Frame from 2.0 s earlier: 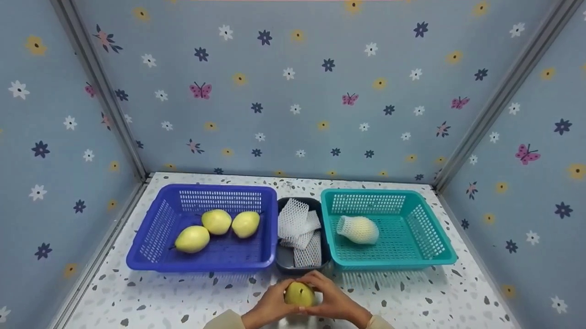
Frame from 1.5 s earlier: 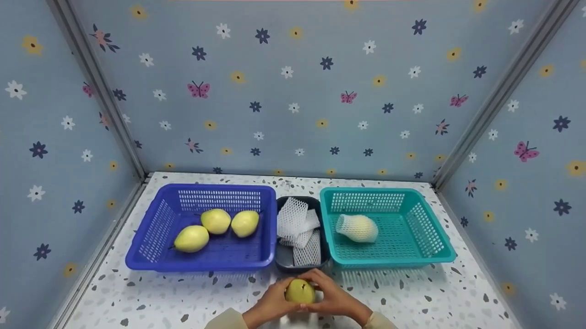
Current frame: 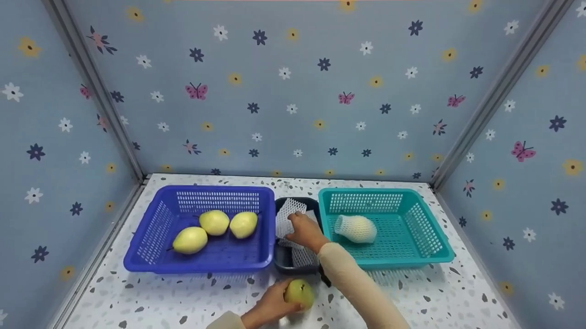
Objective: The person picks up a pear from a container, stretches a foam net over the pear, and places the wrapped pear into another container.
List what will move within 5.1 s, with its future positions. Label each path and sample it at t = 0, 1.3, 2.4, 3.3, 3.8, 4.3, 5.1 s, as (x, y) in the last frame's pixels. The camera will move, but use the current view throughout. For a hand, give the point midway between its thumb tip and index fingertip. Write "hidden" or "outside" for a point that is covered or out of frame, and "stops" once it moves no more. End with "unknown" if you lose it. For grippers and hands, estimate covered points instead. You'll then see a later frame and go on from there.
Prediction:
white foam net: (309, 218) (302, 208) (316, 243) (309, 255) (301, 256) (305, 270) (301, 283)
left hand: (294, 287) (295, 286) (295, 286) (280, 252) (280, 248) (292, 254) (287, 262)
right hand: (281, 223) (305, 199) (328, 232) (322, 245) (317, 240) (303, 256) (301, 269)

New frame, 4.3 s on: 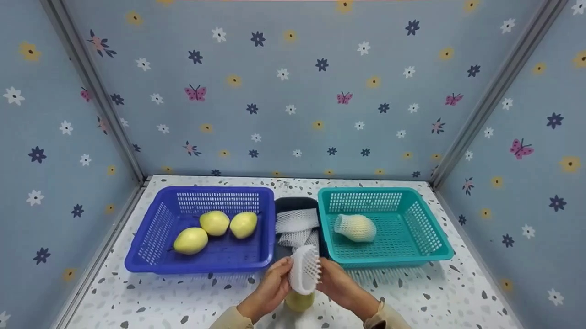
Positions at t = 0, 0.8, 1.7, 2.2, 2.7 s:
white foam net: (305, 269) (301, 282) (300, 294) stops
left hand: (292, 253) (287, 261) (282, 277) (278, 278) (277, 275)
right hand: (302, 255) (301, 268) (305, 277) stops

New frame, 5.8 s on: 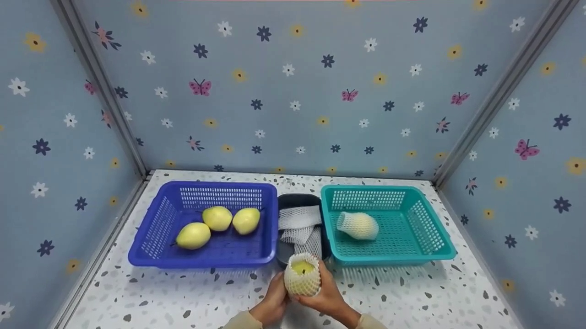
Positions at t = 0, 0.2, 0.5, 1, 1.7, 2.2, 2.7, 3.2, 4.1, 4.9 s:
yellow-green pear: (302, 277) (305, 276) (317, 258) (345, 229) (354, 232) (352, 238) (349, 243) (349, 243) (359, 243) (359, 243)
white foam net: (302, 276) (305, 275) (316, 257) (343, 228) (350, 230) (349, 237) (347, 242) (347, 243) (357, 243) (357, 243)
right hand: (293, 271) (295, 269) (308, 253) (337, 226) (349, 229) (345, 235) (339, 239) (340, 238) (341, 222) (328, 240)

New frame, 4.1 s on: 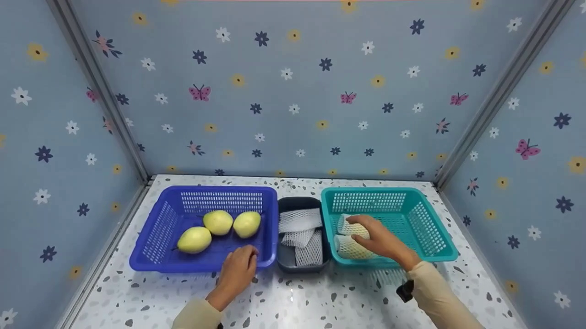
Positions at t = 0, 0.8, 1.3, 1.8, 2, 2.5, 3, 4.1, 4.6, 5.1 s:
yellow-green pear: (246, 224) (246, 224) (249, 224) (250, 223) (250, 223) (250, 224) (251, 211) (287, 213) (299, 238) (305, 259)
left hand: (251, 250) (247, 218) (244, 213) (243, 219) (243, 220) (242, 221) (244, 208) (281, 210) (294, 233) (298, 254)
right hand: (341, 225) (329, 243) (329, 251) (330, 252) (329, 251) (329, 251) (329, 252) (323, 238) (302, 235) (303, 253)

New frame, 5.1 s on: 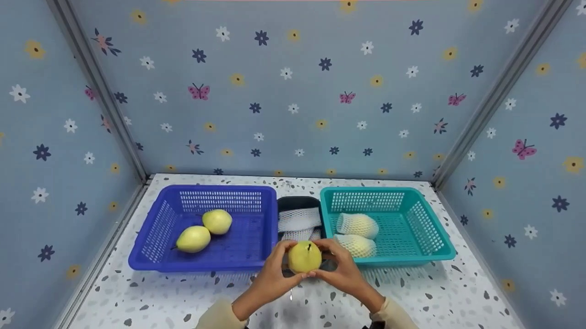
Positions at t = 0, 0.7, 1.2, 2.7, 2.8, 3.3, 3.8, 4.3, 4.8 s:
yellow-green pear: (305, 258) (304, 280) (303, 289) (300, 293) stops
left hand: (298, 252) (296, 274) (294, 288) (290, 291) stops
right hand: (303, 251) (301, 273) (301, 283) (299, 245) (296, 239) (290, 235) (294, 236) (297, 225) (300, 213)

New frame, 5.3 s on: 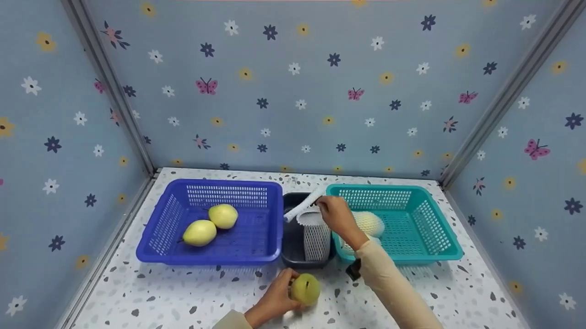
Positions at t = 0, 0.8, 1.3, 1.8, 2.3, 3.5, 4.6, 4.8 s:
white foam net: (310, 218) (315, 208) (316, 212) (312, 221) (305, 238) (312, 261) (309, 272) (307, 281)
white foam net: (303, 205) (301, 223) stops
left hand: (295, 288) (296, 287) (297, 287) (285, 251) (280, 233) (294, 246) (290, 252) (289, 260)
right hand: (310, 199) (316, 192) (317, 196) (317, 206) (314, 218) (302, 243) (313, 255) (310, 260)

